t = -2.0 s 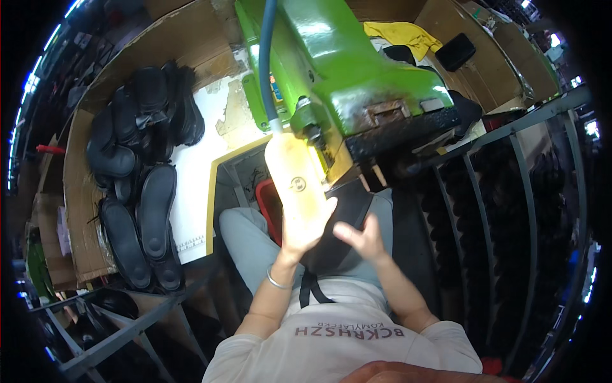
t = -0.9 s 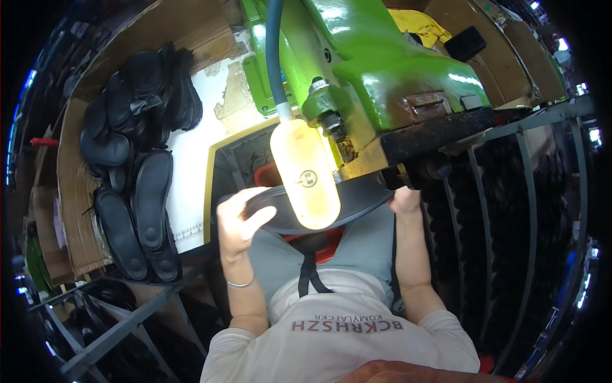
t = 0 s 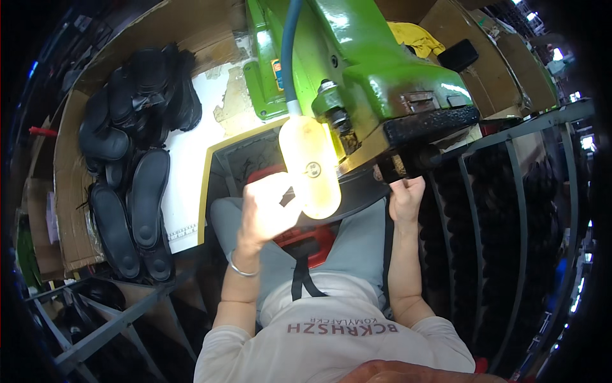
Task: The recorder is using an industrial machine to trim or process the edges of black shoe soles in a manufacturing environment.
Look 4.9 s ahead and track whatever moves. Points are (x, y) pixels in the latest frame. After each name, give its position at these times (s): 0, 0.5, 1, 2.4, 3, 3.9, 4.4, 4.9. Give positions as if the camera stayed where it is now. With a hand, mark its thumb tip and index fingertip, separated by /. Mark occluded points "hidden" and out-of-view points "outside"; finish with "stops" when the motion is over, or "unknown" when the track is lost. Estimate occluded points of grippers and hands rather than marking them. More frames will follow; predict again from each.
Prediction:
black shoe sole: (342, 198) (324, 215) (428, 169) hidden hidden hidden hidden hidden
black shoe sole: (149, 196) (149, 196) (149, 196) (279, 235) (359, 218) (348, 197) (343, 200) (309, 228)
left hand: (305, 193)/(302, 183) (303, 244)/(290, 236) (201, 228)/(180, 219) (256, 257)/(247, 228) (354, 195)/(347, 191) (304, 201)/(301, 183) (300, 201)/(294, 187) (272, 251)/(266, 241)
right hand: (388, 171)/(392, 160) (329, 186)/(345, 161) (484, 173)/(494, 169) (340, 212)/(325, 173) (346, 256)/(348, 237) (398, 163)/(398, 146) (393, 167)/(404, 143) (333, 191)/(345, 158)

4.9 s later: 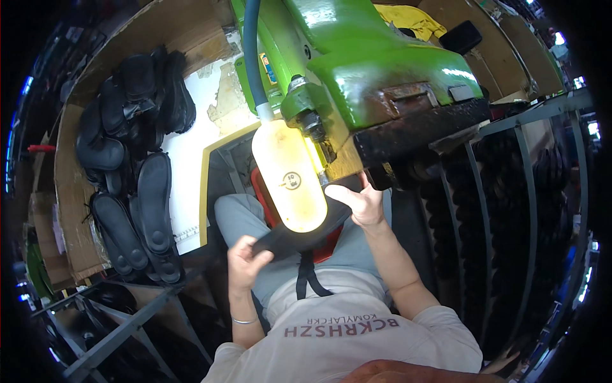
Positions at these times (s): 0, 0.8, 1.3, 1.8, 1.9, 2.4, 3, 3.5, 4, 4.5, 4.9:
black shoe sole: (308, 228) (372, 210) (363, 214) (365, 213) (366, 219) (350, 203) (318, 226) (341, 200) (338, 207) (369, 192) (301, 214)
left hand: (271, 252)/(265, 242) (326, 200)/(317, 191) (349, 185)/(344, 184) (350, 184)/(341, 175) (341, 188)/(330, 182) (295, 209)/(290, 200) (296, 241)/(288, 238) (297, 199)/(295, 192) (335, 203)/(328, 195) (319, 198)/(307, 185) (251, 241)/(241, 227)
right hand: (329, 189)/(340, 154) (417, 222)/(414, 209) (362, 245)/(355, 234) (365, 247)/(358, 238) (378, 247)/(372, 235) (412, 166)/(409, 158) (337, 190)/(341, 171) (389, 166)/(391, 160) (337, 201)/(354, 181) (416, 169)/(418, 157) (325, 183)/(330, 179)

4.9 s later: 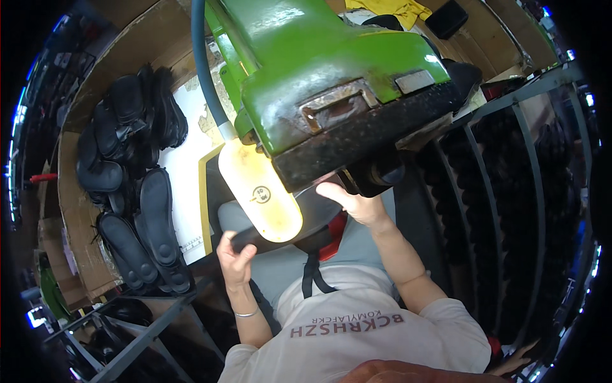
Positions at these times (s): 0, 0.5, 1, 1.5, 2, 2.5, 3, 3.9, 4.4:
black shoe sole: (298, 216) (413, 94) hidden hidden hidden hidden hidden hidden hidden
black shoe sole: (158, 216) (158, 216) (158, 216) (156, 222) (198, 315) (355, 223) (368, 207) (321, 231) (372, 213)
left hand: (254, 246)/(243, 234) (404, 145)/(400, 139) (315, 170)/(305, 157) (183, 272)/(159, 277) (243, 325)/(163, 293) (356, 197)/(347, 198) (335, 206)/(322, 189) (325, 231)/(319, 215) (325, 198)/(321, 194)
right hand: (318, 184)/(323, 179) (464, 123)/(476, 112) (445, 102)/(452, 89) (294, 192)/(291, 188) (297, 231)/(269, 214) (342, 255)/(340, 233) (414, 211)/(418, 193) (321, 186)/(326, 163) (405, 239)/(405, 226)

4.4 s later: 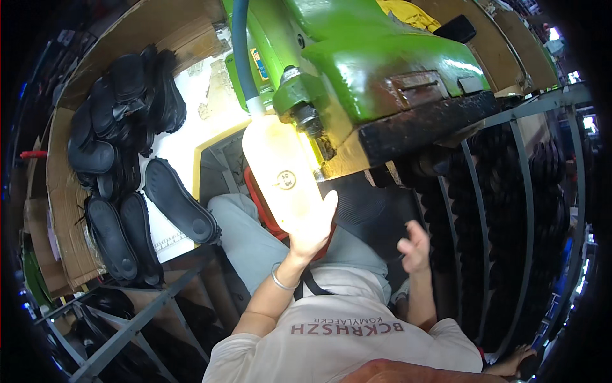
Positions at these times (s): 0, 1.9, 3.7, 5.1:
black shoe sole: (179, 201) (236, 208) (318, 212) (288, 217)
left hand: (324, 196)/(320, 191) (218, 228)/(211, 229) (291, 245)/(288, 235) (242, 230)/(235, 227)
right hand: (399, 242)/(400, 229) (425, 117)/(424, 106) (341, 181)/(344, 160) (332, 189)/(338, 164)

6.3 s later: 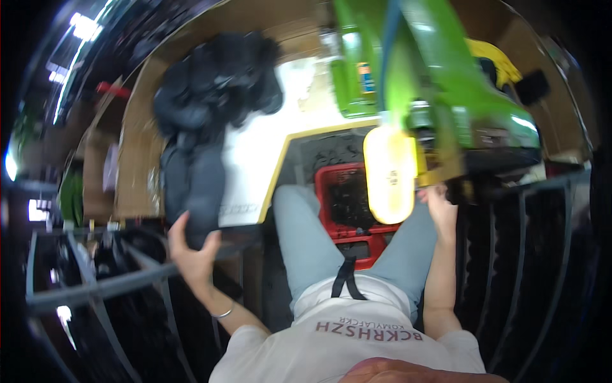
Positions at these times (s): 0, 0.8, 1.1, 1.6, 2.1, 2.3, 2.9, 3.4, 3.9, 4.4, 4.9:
black shoe sole: (204, 194) (408, 234) (429, 227) (374, 213) (388, 215) (397, 209) (399, 225) (425, 221) (368, 224) (461, 207) (451, 77)
left hand: (214, 235)/(188, 215) (417, 207)/(406, 215) (406, 210)/(405, 199) (331, 210)/(329, 194) (358, 228)/(357, 216) (363, 204)/(360, 187) (402, 204)/(396, 204) (375, 214)/(368, 201) (325, 235)/(313, 232) (254, 214)/(237, 201) (208, 218)/(191, 211)
right hand: (421, 186)/(429, 172) (396, 270)/(401, 250) (463, 245)/(473, 223) (432, 203)/(439, 175) (435, 195)/(444, 177) (447, 189)/(457, 176) (402, 219)/(421, 195) (468, 227)/(466, 217) (399, 204)/(412, 184) (507, 204)/(511, 194) (460, 101)/(451, 95)

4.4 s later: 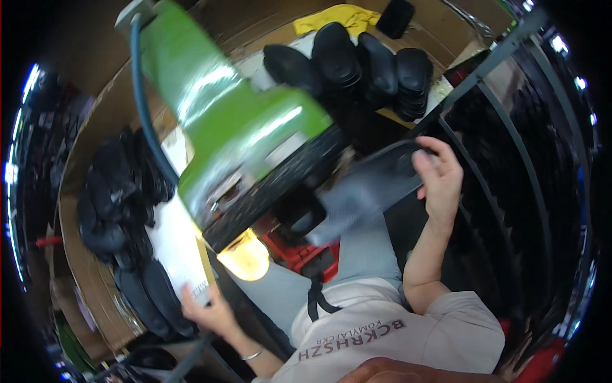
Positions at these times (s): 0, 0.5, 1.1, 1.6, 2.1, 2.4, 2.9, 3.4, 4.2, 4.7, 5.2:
black shoe sole: (368, 190) (293, 69) (293, 69) (293, 69) (293, 69) (293, 69) (293, 69) (293, 69) (293, 69) (293, 69) hidden
black shoe sole: (167, 297) (167, 290) (319, 248) (337, 243) (326, 225) (299, 250) (321, 245) (356, 223) (299, 257) (409, 128) hidden
black shoe sole: (141, 302) (141, 302) (141, 302) (141, 302) (141, 302) (141, 302) (141, 302) (141, 302) (141, 302) (141, 302) (147, 313)
left hand: (208, 291)/(188, 288) (182, 309)/(165, 311) (303, 272)/(273, 241) (318, 217)/(311, 236) (288, 246)/(272, 230) (262, 278)/(250, 265) (303, 225)/(297, 221) (320, 232)/(308, 220) (284, 286)/(275, 285) (183, 285)/(160, 285) (167, 334)/(148, 339)
right hand: (418, 154)/(418, 140) (316, 88)/(309, 86) (358, 239)/(348, 225) (351, 276)/(344, 253) (375, 190)/(377, 161) (338, 217)/(333, 183) (329, 260)/(321, 244) (411, 201)/(410, 188) (301, 226)/(299, 186) (478, 126)/(487, 113) (388, 123)/(399, 112)

